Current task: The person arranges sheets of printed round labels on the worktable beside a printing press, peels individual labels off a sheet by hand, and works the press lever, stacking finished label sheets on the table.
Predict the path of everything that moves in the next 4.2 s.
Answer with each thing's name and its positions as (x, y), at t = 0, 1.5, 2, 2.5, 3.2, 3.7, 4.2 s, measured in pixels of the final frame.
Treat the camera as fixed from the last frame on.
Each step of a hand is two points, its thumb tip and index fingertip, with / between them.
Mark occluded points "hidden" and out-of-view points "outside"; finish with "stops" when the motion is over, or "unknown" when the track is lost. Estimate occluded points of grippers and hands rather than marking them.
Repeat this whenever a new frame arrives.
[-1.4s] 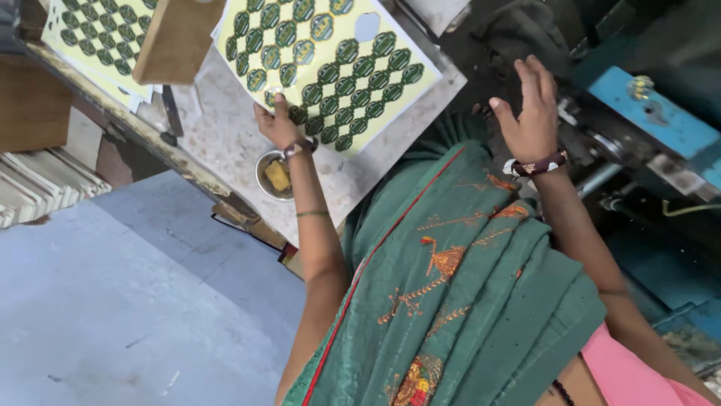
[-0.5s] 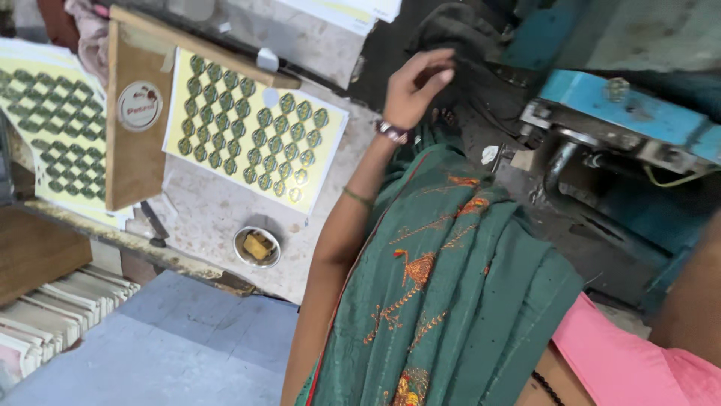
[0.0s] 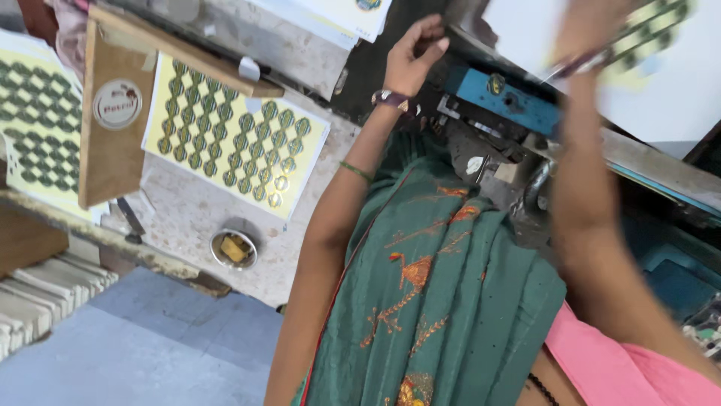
yellow sheet of green labels: hidden (255, 126) (244, 126) (246, 117) (245, 104) stops
left hand: (451, 32)/(442, 2) (233, 155)/(217, 172) (222, 150)/(214, 160) (216, 132)/(202, 141) (380, 111)/(377, 97) (477, 55)/(478, 39) outside

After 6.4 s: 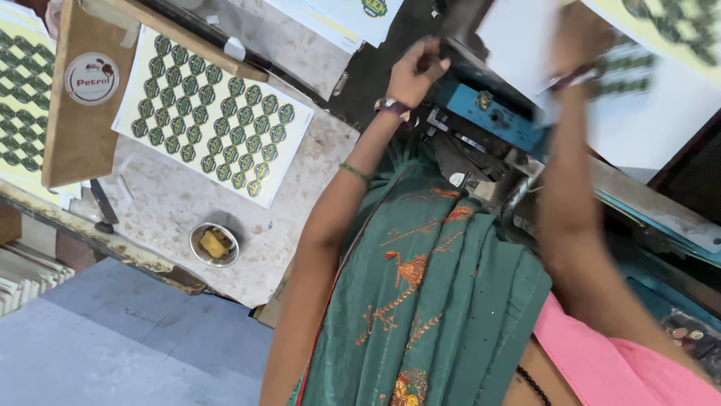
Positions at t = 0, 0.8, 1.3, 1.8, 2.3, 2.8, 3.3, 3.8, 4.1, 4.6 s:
yellow and white label sheet: (617, 68) (252, 114) (229, 105) (204, 120) (204, 120) (204, 120) hidden hidden hidden hidden
yellow sheet of green labels: hidden hidden hidden hidden (565, 20) (273, 117) (214, 131) (222, 122) (213, 107) (208, 107)
left hand: (457, 52)/(446, 27) (180, 133)/(169, 132) (180, 129)/(132, 143) (420, 112)/(421, 97) (411, 79)/(409, 65) (290, 143)/(283, 124) (180, 132)/(185, 128) (179, 123)/(129, 130) (199, 104)/(143, 111) (195, 104)/(157, 96)
right hand: (546, 15)/outside (356, 161)/(348, 130) (389, 139)/(390, 113) unknown

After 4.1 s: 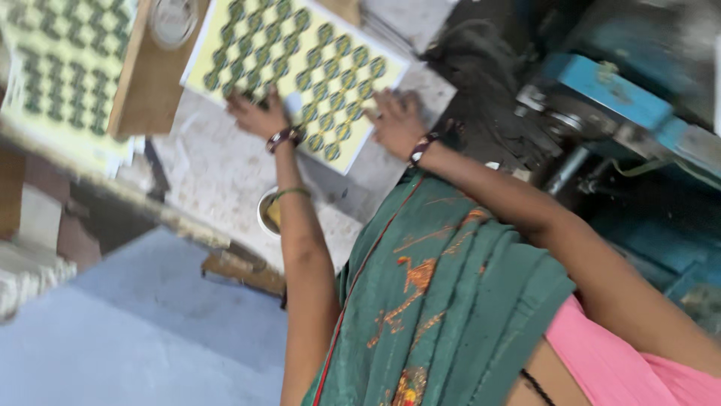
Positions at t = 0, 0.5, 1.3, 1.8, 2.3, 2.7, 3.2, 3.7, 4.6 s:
yellow and white label sheet: hidden hidden hidden hidden outside outside (308, 73) (307, 56) (324, 24)
left hand: (271, 70)/(214, 74) (265, 71)/(225, 61) (424, 84)/(426, 69) (507, 63)/(512, 43) outside (410, 20)/(394, 3) (275, 106)/(257, 105) (277, 91)/(248, 96) (401, 88)/(380, 63)
right hand: (372, 138)/(362, 104) (365, 140)/(353, 110) (502, 92)/(505, 83) unknown

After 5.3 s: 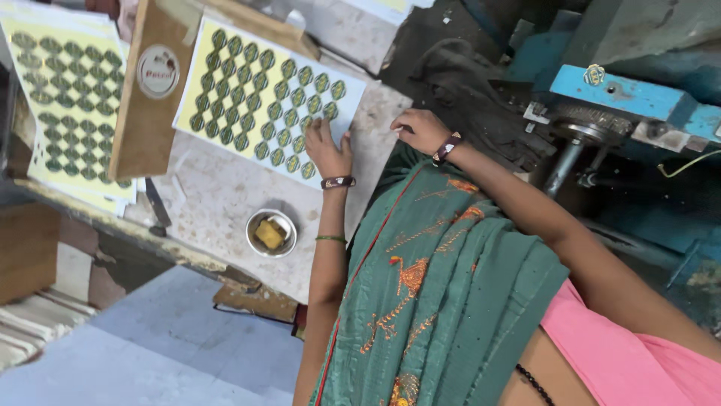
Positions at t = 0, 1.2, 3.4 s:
yellow sheet of green labels: hidden outside (280, 97)
left hand: (348, 130)/(327, 112) (459, 63)/(452, 49) (487, 23)/(481, 7)
right hand: (395, 133)/(393, 127) outside outside

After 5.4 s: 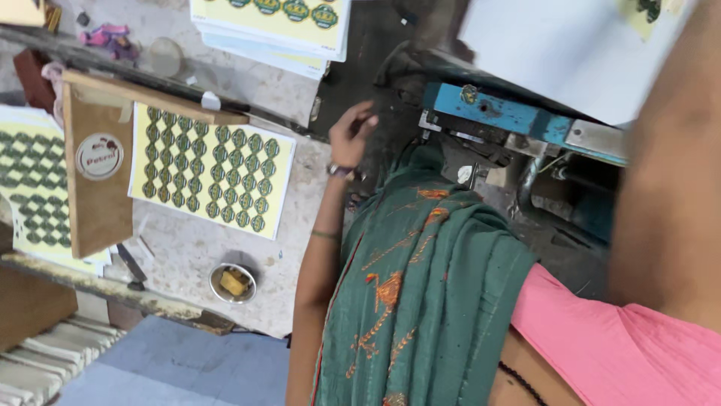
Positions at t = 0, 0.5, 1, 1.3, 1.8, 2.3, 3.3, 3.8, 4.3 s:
yellow sheet of green labels: (644, 16) (356, 93) (219, 173) (219, 168) (208, 167) (208, 167) hidden hidden hidden
left hand: (375, 116)/(369, 98) (314, 103)/(277, 83) (222, 192)/(185, 204) (225, 187)/(188, 202) (347, 129)/(341, 113) (386, 73)/(372, 53) (226, 184)/(189, 201) (267, 139)/(244, 133) (390, 81)/(372, 58)
right hand: outside (383, 138)/(379, 102) (371, 142)/(360, 109) (382, 140)/(374, 110) unknown

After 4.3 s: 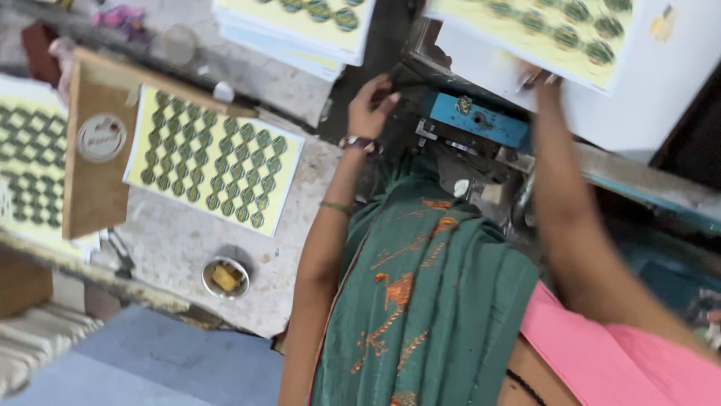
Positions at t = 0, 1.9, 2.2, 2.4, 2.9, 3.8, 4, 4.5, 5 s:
yellow sheet of green labels: hidden hidden (508, 47) (406, 70) (243, 159) (255, 163) (255, 162) (237, 148) (231, 148)
left hand: (402, 87)/(386, 63) (383, 132)/(377, 113) (368, 109)/(358, 89) (367, 49)/(338, 13) (239, 188)/(200, 194) (230, 179)/(202, 185) (231, 180)/(208, 183) (236, 173)/(207, 172) (228, 174)/(212, 170)

